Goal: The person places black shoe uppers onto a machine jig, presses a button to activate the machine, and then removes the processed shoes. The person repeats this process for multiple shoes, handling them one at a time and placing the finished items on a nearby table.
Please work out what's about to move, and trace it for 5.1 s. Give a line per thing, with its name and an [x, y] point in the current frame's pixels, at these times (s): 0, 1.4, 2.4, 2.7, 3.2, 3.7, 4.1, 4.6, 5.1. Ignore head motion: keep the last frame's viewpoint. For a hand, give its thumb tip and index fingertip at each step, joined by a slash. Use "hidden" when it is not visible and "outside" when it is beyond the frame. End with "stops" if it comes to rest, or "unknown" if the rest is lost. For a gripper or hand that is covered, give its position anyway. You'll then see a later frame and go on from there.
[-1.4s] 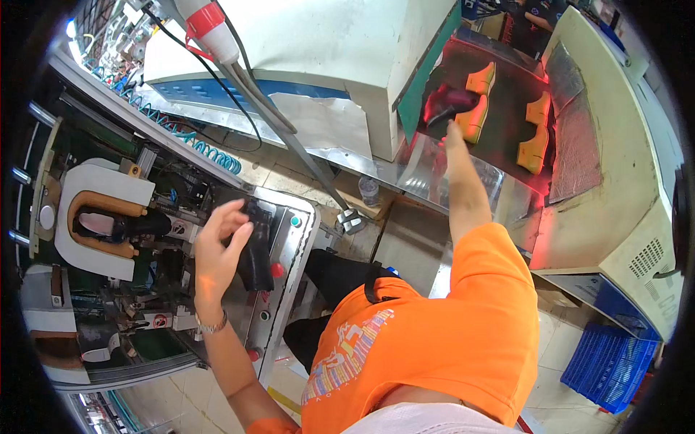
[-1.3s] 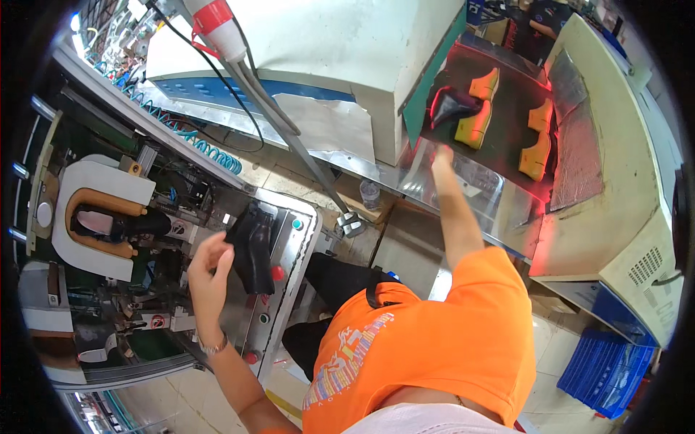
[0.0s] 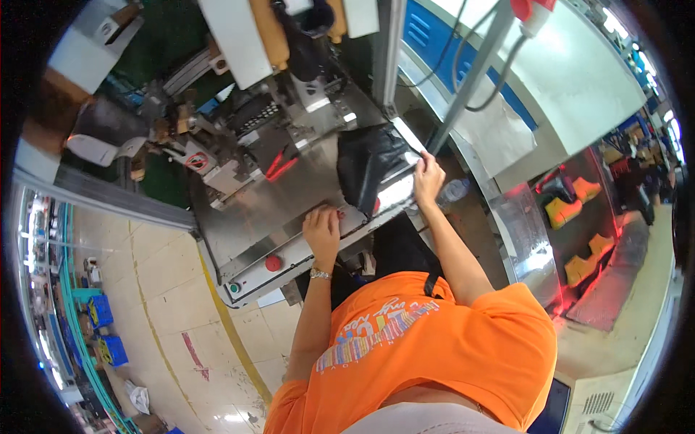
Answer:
black leather boot upper: hidden [585, 267] [271, 341] [176, 394] [99, 207] [117, 141] [113, 144] [103, 164] [106, 145]
left hand: [335, 213]/[332, 211] [351, 208]/[353, 205] [312, 246]/[306, 242] [209, 259]/[214, 255] [82, 191]/[75, 176] [95, 127]/[89, 128] [102, 151]/[92, 148] [134, 200]/[121, 178] [156, 196]/[133, 167]
right hand: [420, 161]/[423, 154] [599, 254]/[602, 251] [392, 172]/[374, 159] [261, 219]/[243, 219] [133, 121]/[131, 119] [135, 77]/[132, 74] [156, 92]/[162, 85] [197, 142]/[194, 146] [197, 127]/[195, 134]

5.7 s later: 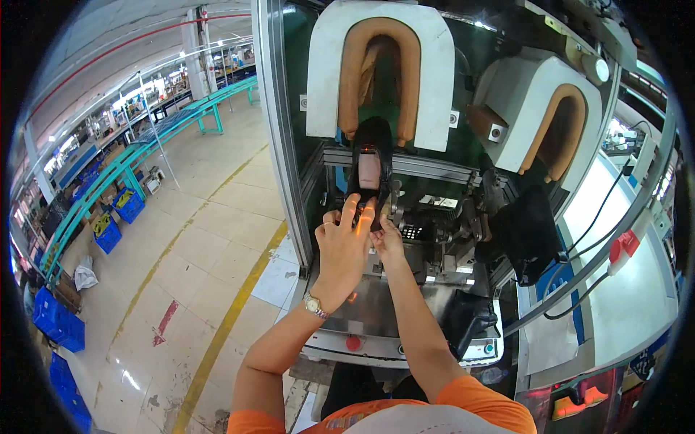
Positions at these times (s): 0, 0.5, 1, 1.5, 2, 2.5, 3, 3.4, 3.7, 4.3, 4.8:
black leather boot upper: [528, 233] [528, 233] [528, 233] [528, 233] [542, 239] [498, 384] [521, 389] outside [599, 394] [596, 404] [596, 404]
left hand: [363, 231]/[369, 203] [346, 266]/[343, 243] [367, 227]/[372, 200] [351, 250]/[350, 223] [297, 329]/[283, 321] [480, 412]/[482, 370] [513, 373]/[518, 375] [469, 398]/[465, 396] [452, 376]/[449, 372] [486, 384]/[491, 381] [588, 370]/[613, 344]
right hand: [383, 214]/[381, 219] [375, 218]/[375, 218] [375, 221]/[376, 223] [392, 246]/[387, 250] [562, 244]/[568, 234] [527, 342]/[535, 341] [529, 419]/[524, 415] outside [611, 391]/[607, 402] outside outside

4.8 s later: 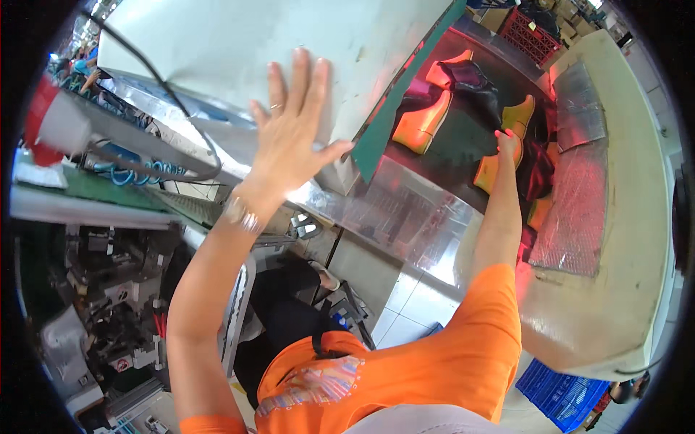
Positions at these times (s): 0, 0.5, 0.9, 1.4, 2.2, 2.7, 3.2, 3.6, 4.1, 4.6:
black leather boot upper: [187, 300] [187, 300] [187, 300] [187, 300] [169, 364] outside [96, 408] [69, 352] [73, 343] [67, 367]
black leather boot upper: [475, 92] [471, 81] [453, 61] hidden hidden hidden hidden hidden hidden hidden
left hand: [346, 141]/[324, 63] [348, 142]/[313, 59] [348, 150]/[343, 63] [358, 260]/[350, 207] [152, 345]/[169, 324] [146, 409]/[163, 406] [85, 379]/[74, 366] [56, 333]/[56, 330] [114, 352]/[102, 353] [133, 354]/[98, 347]
right hand: [497, 131]/[507, 128] [495, 115]/[499, 117] [446, 83]/[455, 72] [319, 229]/[320, 219] [185, 358]/[160, 370] [147, 416]/[126, 394] [57, 332]/[60, 329] [37, 286]/[40, 283] [122, 306]/[118, 302] [122, 275]/[122, 283]

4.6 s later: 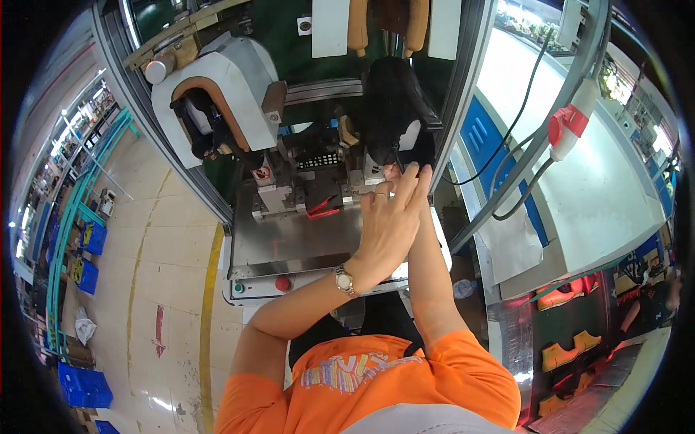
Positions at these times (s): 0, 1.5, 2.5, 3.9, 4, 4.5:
black leather boot upper: [208, 128] [208, 128] [208, 128] [236, 228] [303, 271] [505, 311]
left hand: [410, 210]/[424, 171] [388, 197]/[413, 171] [354, 228]/[368, 210] [231, 102]/[222, 95] [297, 131]/[289, 126] [516, 241]/[530, 221]
right hand: [407, 168]/[396, 168] [389, 166]/[382, 161] [431, 219]/[439, 210] [337, 288]/[347, 241] [318, 326]/[335, 235] [537, 327]/[530, 307]

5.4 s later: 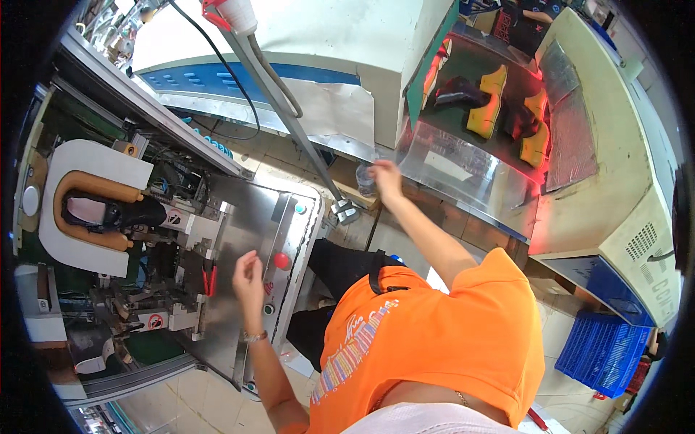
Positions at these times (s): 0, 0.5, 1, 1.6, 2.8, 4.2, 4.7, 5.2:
black zippered boot upper: hidden hidden hidden hidden [493, 167] [249, 240] [241, 267] [263, 269]
left hand: [259, 263]/[253, 253] [293, 255]/[275, 246] [281, 265]/[277, 263] [239, 265]/[239, 264] [242, 261]/[242, 258] [219, 281]/[224, 260] [206, 306]/[212, 283] [209, 296]/[225, 277]
right hand: [374, 168]/[375, 162] [306, 181]/[308, 179] [308, 180]/[308, 178] [233, 254]/[230, 253] [394, 188]/[396, 180] [298, 223]/[283, 214] [279, 256]/[270, 254] [292, 242]/[276, 233]

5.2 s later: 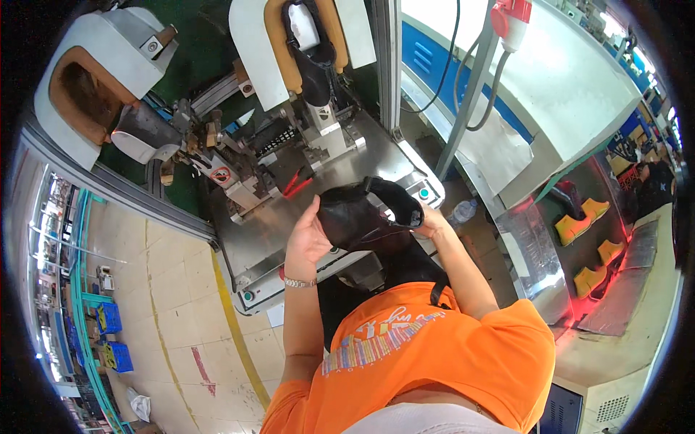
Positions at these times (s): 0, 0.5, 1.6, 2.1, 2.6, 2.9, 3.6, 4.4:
black leather boot upper: [311, 52] [311, 52] [311, 52] [353, 78] [427, 186] [479, 217] [577, 191] [555, 191]
black zippered boot upper: [364, 214] [315, 206] [306, 200] stops
left hand: [313, 196]/[340, 194] [277, 222]/[285, 214] [310, 220]/[304, 209] [371, 218]/[356, 207] [457, 205]/[435, 180] [460, 200]/[461, 192] [385, 231]/[385, 222] [324, 248]/[319, 241]
right hand: [402, 213]/[393, 196] [410, 183]/[408, 176] [350, 31]/[339, 1] [414, 90]/[408, 67] [439, 199]/[446, 146] [498, 252]/[494, 236] [588, 192]/[590, 195] [363, 166]/[362, 172]

